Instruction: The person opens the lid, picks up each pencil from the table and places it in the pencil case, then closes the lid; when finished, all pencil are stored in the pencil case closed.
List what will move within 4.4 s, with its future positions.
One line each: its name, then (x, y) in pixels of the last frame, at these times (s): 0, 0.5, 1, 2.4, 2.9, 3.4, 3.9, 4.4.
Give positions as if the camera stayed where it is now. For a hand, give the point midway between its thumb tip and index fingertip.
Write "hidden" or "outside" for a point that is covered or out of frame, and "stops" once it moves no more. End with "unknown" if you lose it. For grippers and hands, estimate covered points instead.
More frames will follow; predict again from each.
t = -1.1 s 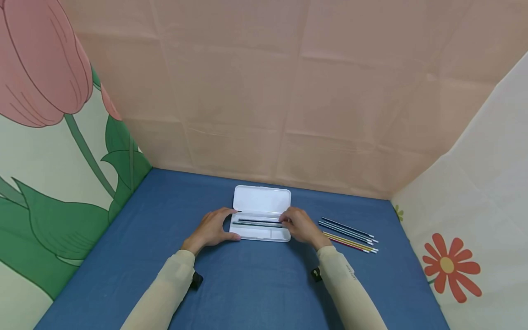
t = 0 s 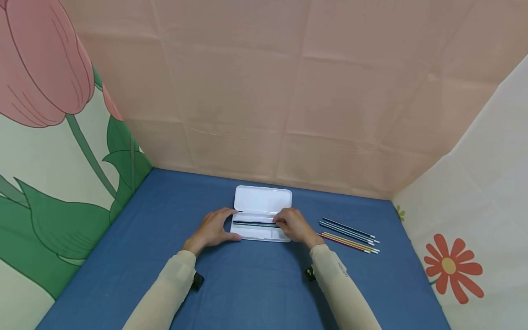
right hand: (271, 223) (272, 223) (273, 224) (330, 245) (352, 249) (363, 252) (358, 253) (351, 257)

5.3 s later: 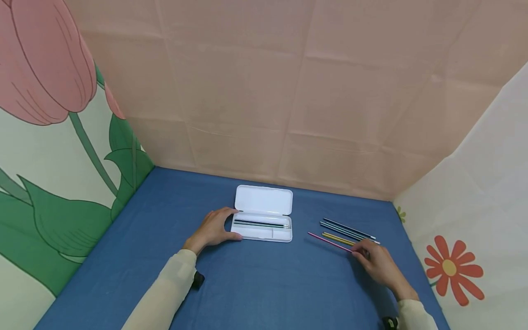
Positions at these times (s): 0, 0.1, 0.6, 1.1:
red pencil: (334, 244) (333, 242) (318, 232) (297, 226)
right hand: (348, 252) (346, 249) (330, 239) (309, 232)

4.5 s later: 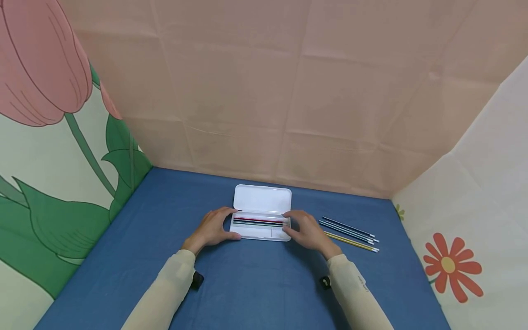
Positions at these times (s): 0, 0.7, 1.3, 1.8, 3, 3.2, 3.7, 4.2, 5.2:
yellow pencil: (350, 242) (350, 242) (350, 242) (350, 242) (348, 244) (348, 245) (347, 247) (345, 240) (317, 226)
right hand: (280, 223) (303, 232) (334, 240) (354, 244) (359, 253) (359, 255) (359, 257) (358, 250) (330, 233)

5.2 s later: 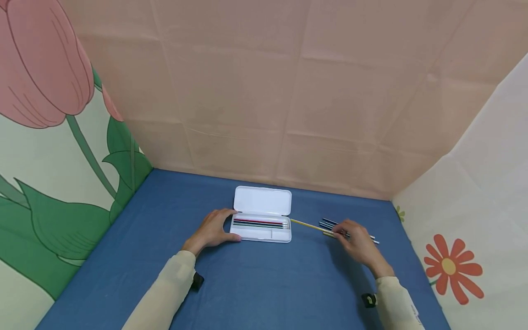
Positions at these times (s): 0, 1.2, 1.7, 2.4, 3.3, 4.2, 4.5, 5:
yellow pencil: (317, 227) (278, 223) (267, 219) (261, 217) stops
right hand: (330, 234) (290, 225) (279, 221) (271, 219) (269, 221) (274, 224) (285, 229) (314, 237)

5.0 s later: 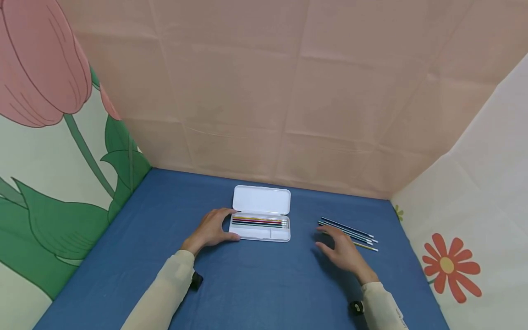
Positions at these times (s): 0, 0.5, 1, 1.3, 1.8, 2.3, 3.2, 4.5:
yellow pencil: (353, 243) (353, 243) (353, 243) (353, 243) (349, 243) (348, 246) (341, 238) (275, 224)
right hand: (313, 236) (345, 244) (360, 247) (361, 248) (361, 251) (361, 255) (353, 247) (291, 230)

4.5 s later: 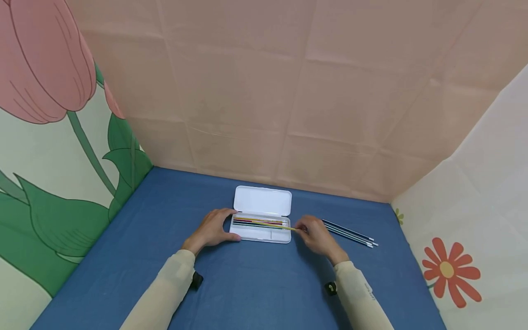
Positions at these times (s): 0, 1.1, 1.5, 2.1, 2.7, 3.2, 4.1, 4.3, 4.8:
yellow pencil: (276, 225) (260, 226) stops
right hand: (291, 231) (273, 226) (271, 227) (271, 228) (272, 226) (285, 225) (329, 238) (339, 239) (353, 244)

